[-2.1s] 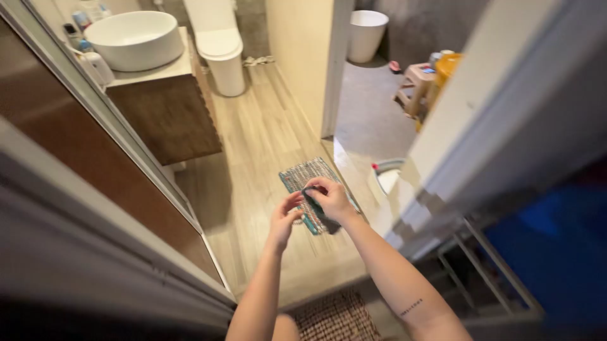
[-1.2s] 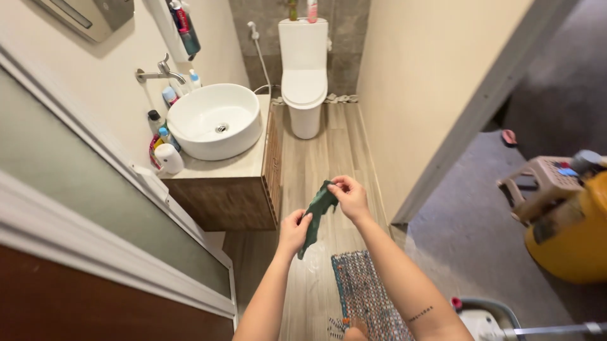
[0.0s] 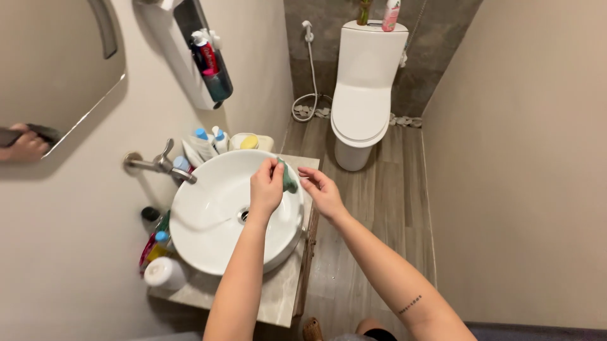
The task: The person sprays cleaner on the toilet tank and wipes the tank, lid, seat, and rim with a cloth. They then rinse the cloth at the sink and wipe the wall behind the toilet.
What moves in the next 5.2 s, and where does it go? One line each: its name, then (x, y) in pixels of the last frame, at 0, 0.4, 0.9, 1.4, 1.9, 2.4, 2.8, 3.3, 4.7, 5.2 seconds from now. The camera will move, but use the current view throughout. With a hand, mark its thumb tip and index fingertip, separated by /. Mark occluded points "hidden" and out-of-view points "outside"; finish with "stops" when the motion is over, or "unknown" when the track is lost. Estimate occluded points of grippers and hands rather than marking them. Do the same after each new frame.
green cleaning cloth: (287, 178) (334, 131) (360, 108) (363, 79) (357, 43) (349, 53) (344, 70) (341, 79) (381, 37) (363, 47)
spray bottle with green trigger: (391, 13) (391, 13) (391, 13) (391, 13) (391, 13) (375, 2) (380, 37) (374, 59) (425, 0) (400, 28)
left hand: (280, 164)/(280, 167) (323, 104)/(326, 109) (351, 110)/(352, 97) (362, 74)/(360, 78) (357, 40)/(353, 40) (350, 52)/(348, 53) (342, 68)/(340, 68) (339, 78)/(335, 77) (378, 37)/(375, 33) (360, 47)/(356, 43)
right hand: (304, 181)/(300, 169) (347, 125)/(337, 119) (371, 109)/(367, 97) (373, 73)/(369, 66) (367, 30)/(381, 16) (362, 20)/(366, 12) (368, 55)/(366, 46) (361, 69)/(362, 66) (414, 17)/(420, 9) (386, 39)/(391, 32)

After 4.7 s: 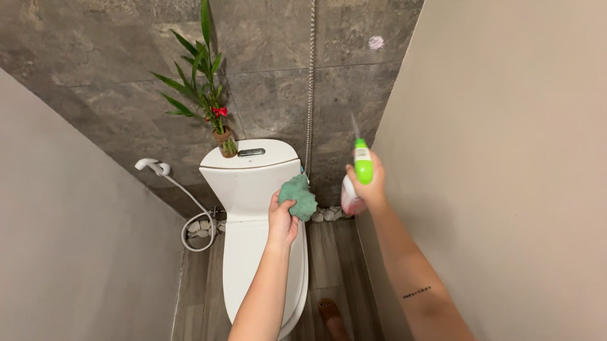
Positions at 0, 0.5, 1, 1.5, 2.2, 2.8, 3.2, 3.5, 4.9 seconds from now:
green cleaning cloth: (298, 197) (270, 213) (238, 246) (255, 231) (301, 192) (285, 150) (288, 161) (287, 154) (251, 161)
spray bottle with green trigger: (358, 180) (323, 209) (274, 253) (273, 258) (261, 237) stops
left hand: (292, 201)/(287, 187) (265, 217)/(258, 204) (230, 245)/(226, 238) (246, 229)/(246, 223) (286, 181)/(272, 169) (243, 154)/(225, 148) (252, 138)/(223, 128) (231, 142)/(206, 136) (236, 138)/(204, 128)
right hand: (349, 168)/(358, 154) (309, 195)/(316, 181) (263, 252)/(272, 242) (277, 260)/(272, 242) (315, 182)/(300, 182) (272, 160)/(280, 144) (281, 167)/(284, 150) (275, 160)/(285, 146) (249, 181)/(241, 169)

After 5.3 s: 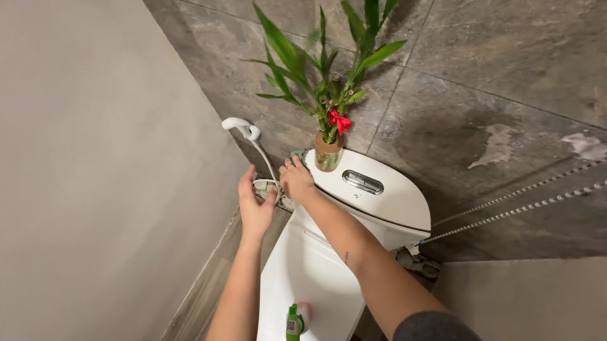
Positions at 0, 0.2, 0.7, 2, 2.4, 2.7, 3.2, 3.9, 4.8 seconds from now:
green cleaning cloth: (299, 158) (338, 182) (351, 186) (336, 194) (329, 215) (330, 181) (421, 199) (359, 196) (398, 220)
spray bottle with green trigger: (298, 319) (298, 319) (298, 319) (305, 269) (308, 269) (312, 268) stops
left hand: (275, 190)/(254, 167) (292, 198)/(279, 179) (306, 210)/(295, 191) (317, 272)/(300, 251) (319, 268)/(301, 251) (321, 268)/(306, 250) stops
right hand: (285, 182)/(283, 172) (330, 202)/(324, 185) (354, 209)/(339, 190) (341, 209)/(331, 195) (335, 230)/(323, 217) (329, 197)/(321, 182) (399, 203)/(427, 191) (351, 210)/(349, 196) (380, 225)/(386, 211)

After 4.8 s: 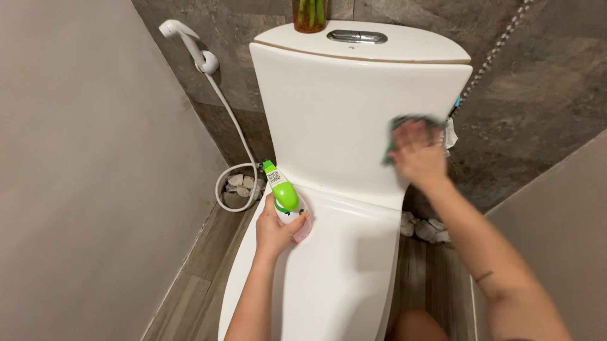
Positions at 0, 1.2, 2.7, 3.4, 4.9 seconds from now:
green cleaning cloth: (413, 135) hidden (363, 202) (370, 201) (266, 230)
spray bottle with green trigger: (289, 206) (230, 204) (336, 182) (330, 175) (217, 180)
left hand: (308, 215)/(285, 196) (252, 207)/(222, 190) (206, 227)/(200, 218) (344, 196)/(318, 171) (232, 196)/(203, 175)
right hand: (388, 151)/(393, 126) (446, 197)/(444, 198) (362, 206)/(368, 174) (383, 194)/(384, 193) (257, 249)/(264, 248)

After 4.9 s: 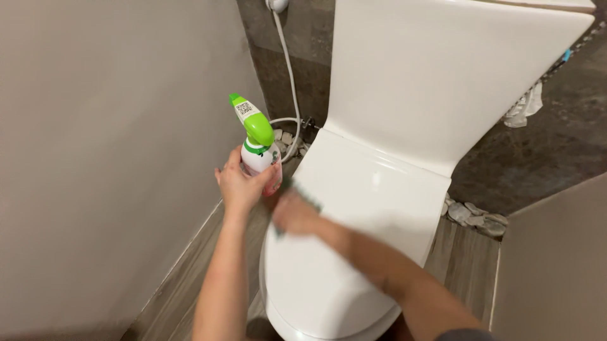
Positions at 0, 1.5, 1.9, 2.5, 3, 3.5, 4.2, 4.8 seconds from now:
green cleaning cloth: (296, 207) (414, 202) (482, 134) (453, 118) (441, 173) (374, 116) (332, 51) (421, 79)
spray bottle with green trigger: (260, 150) (350, 170) (348, 171) (341, 170) (343, 173) (342, 171) (334, 173) (331, 173)
left hand: (274, 166)/(248, 144) (364, 185)/(343, 163) (366, 188)/(346, 165) (357, 186)/(339, 164) (359, 190)/(340, 166) (355, 187)/(338, 163) (346, 190)/(328, 166) (344, 190)/(324, 168)
right hand: (286, 223)/(292, 223) (400, 208)/(419, 190) (483, 148)/(500, 127) (413, 118)/(443, 104) (442, 184)/(419, 176) (386, 129)/(363, 109) (324, 78)/(317, 47) (403, 106)/(398, 75)

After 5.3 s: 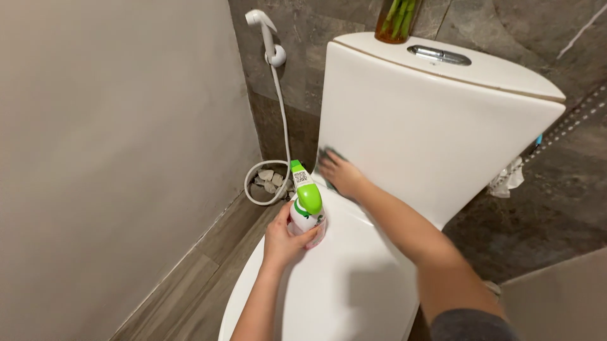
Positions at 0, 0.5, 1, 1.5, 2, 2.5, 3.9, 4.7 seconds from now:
green cleaning cloth: (329, 161) (350, 128) (357, 86) (337, 172) (457, 222) (329, 197) (370, 61) (413, 188)
spray bottle with green trigger: (308, 208) (309, 207) (305, 207) (304, 203) (302, 198) (294, 195) outside outside
left hand: (318, 230)/(301, 202) (319, 228)/(300, 201) (316, 227)/(297, 197) (313, 226)/(297, 197) (311, 218)/(295, 192) (309, 215)/(287, 188) outside outside
right hand: (333, 184)/(320, 171) (358, 150)/(339, 130) (346, 114)/(340, 82) (347, 192)/(333, 184) (472, 220)/(447, 205) (301, 207)/(307, 183) (333, 66)/(333, 37) (413, 203)/(393, 186)

